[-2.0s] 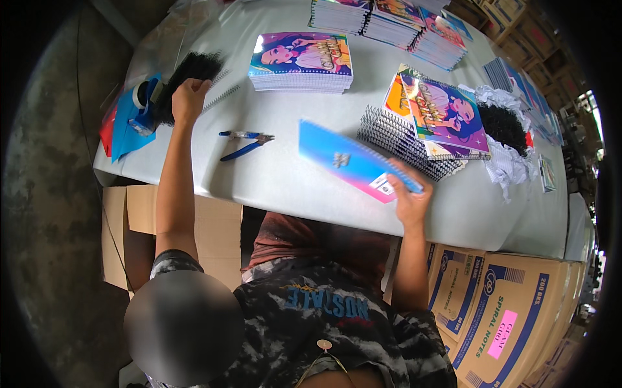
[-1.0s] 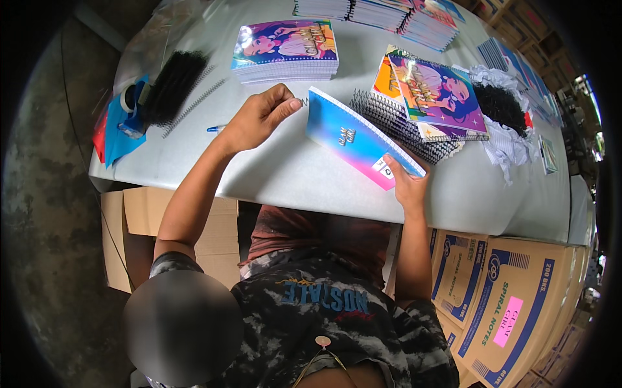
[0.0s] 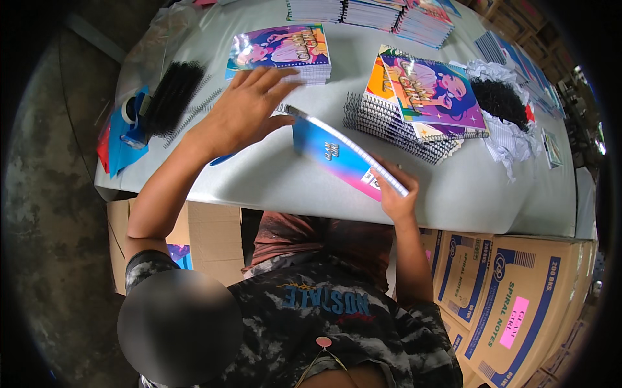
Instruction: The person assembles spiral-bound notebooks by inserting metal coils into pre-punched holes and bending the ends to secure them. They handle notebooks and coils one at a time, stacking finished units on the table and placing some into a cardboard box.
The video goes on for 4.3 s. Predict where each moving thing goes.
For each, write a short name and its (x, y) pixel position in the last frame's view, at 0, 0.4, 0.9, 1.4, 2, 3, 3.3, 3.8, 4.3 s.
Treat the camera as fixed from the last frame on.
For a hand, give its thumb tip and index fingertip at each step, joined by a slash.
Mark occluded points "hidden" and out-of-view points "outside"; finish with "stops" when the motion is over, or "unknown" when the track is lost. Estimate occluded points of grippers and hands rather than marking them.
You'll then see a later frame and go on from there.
Glam Girl notebook with blue-pink back: (345, 157) (333, 162) (309, 186) (312, 191) (329, 177) (297, 155) (301, 155) (319, 185) (298, 208)
black spiral coil: (267, 105) (250, 111) (216, 136) (229, 145) (230, 125) (271, 129) (283, 133) (265, 141) (275, 139)
left hand: (289, 114)/(292, 94) (302, 186)/(286, 133) (285, 183)/(245, 122) (280, 195)/(240, 132) (313, 159)/(290, 124) (325, 225)/(326, 168) (332, 240)/(334, 174) (338, 219)/(319, 148) (263, 146)/(270, 138)
right hand: (375, 171)/(373, 155) (359, 186)/(357, 170) (343, 195)/(334, 180) (333, 196)/(328, 179) (338, 181)/(337, 162) (327, 187)/(324, 165) (321, 185)/(322, 159) (302, 191)/(306, 155) (290, 147)/(292, 147)

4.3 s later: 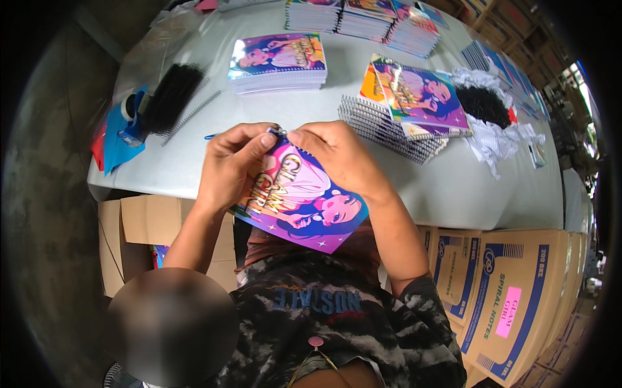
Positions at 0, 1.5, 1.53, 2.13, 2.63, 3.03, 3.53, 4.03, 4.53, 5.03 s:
Glam Girl notebook with blue-pink back: (299, 194) (407, 86) (408, 87) stops
Glam Girl notebook with blue-pink back: (278, 54) (278, 54) (278, 54) (278, 54) (280, 100) (308, 154) (328, 146) (328, 147) (326, 154) (304, 173)
black spiral coil: (279, 131) (399, 109) stops
black spiral coil: (191, 116) (191, 116) (191, 116) (191, 116) (191, 116) (191, 116) (209, 105) (255, 107) (273, 116) (242, 125)
left hand: (267, 139)/(272, 132) (361, 70)/(351, 72) (359, 70)/(351, 74) (347, 70)/(341, 78) (273, 122)/(283, 113) (266, 163)/(264, 134) (226, 100)/(224, 101) (264, 104)/(262, 115) (267, 127)/(271, 112) (277, 153)/(223, 97)
right hand: (291, 140)/(291, 142) (442, 115)/(449, 114) (442, 115)/(450, 114) (437, 120)/(446, 122) (347, 144)/(356, 120) (341, 161)/(340, 149) (355, 157)/(356, 141) (355, 161)/(355, 146) (353, 165)/(347, 148) (334, 183)/(328, 165)

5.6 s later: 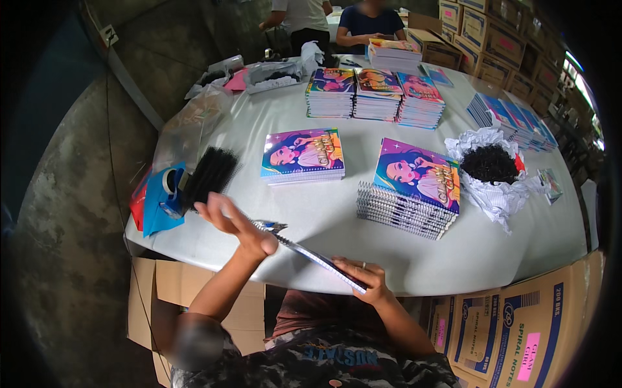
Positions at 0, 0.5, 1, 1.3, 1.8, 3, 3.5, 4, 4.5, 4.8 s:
Glam Girl notebook with blue-pink back: (319, 262) (312, 261) (320, 264) (314, 270) (324, 249) (311, 246) (302, 264) (327, 266) (425, 145) (414, 171)
black spiral coil: (272, 234) (263, 232) (271, 227) (257, 227) (295, 223) (303, 233) (288, 253) (337, 237) (435, 93) (422, 149)
left hand: (301, 266)/(262, 212) (310, 296)/(289, 246) (317, 297)/(298, 243) (309, 212)/(300, 177) (322, 156)/(299, 113) (341, 312)/(344, 270) (291, 259)/(287, 233) (314, 233)/(317, 225) (372, 127)/(363, 124) (376, 160)/(368, 170)
right hand: (344, 273)/(338, 261) (337, 271)/(327, 259) (332, 270)/(327, 255) (328, 274)/(319, 260) (344, 260)/(341, 245) (327, 267)/(330, 243) (307, 278)/(308, 231) (325, 241)/(334, 232) (499, 201)/(492, 179) (454, 190)/(453, 184)

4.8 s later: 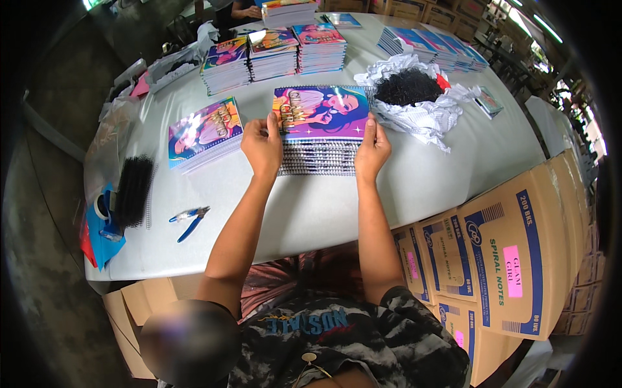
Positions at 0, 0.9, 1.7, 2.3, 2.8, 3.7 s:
Glam Girl notebook with blue-pink back: (205, 129) (231, 210) (249, 221) (265, 208) (262, 196) (262, 192)
left hand: (276, 113)/(272, 126) (235, 239)/(233, 226) (228, 230)/(227, 221) (212, 218)/(214, 208) (169, 185)/(162, 189) (158, 177)/(165, 183)
right hand: (371, 120)/(371, 115) (252, 240)/(242, 191) (262, 227)/(261, 201) (276, 208)/(271, 199) (283, 197)/(277, 183) (283, 192)/(278, 177)

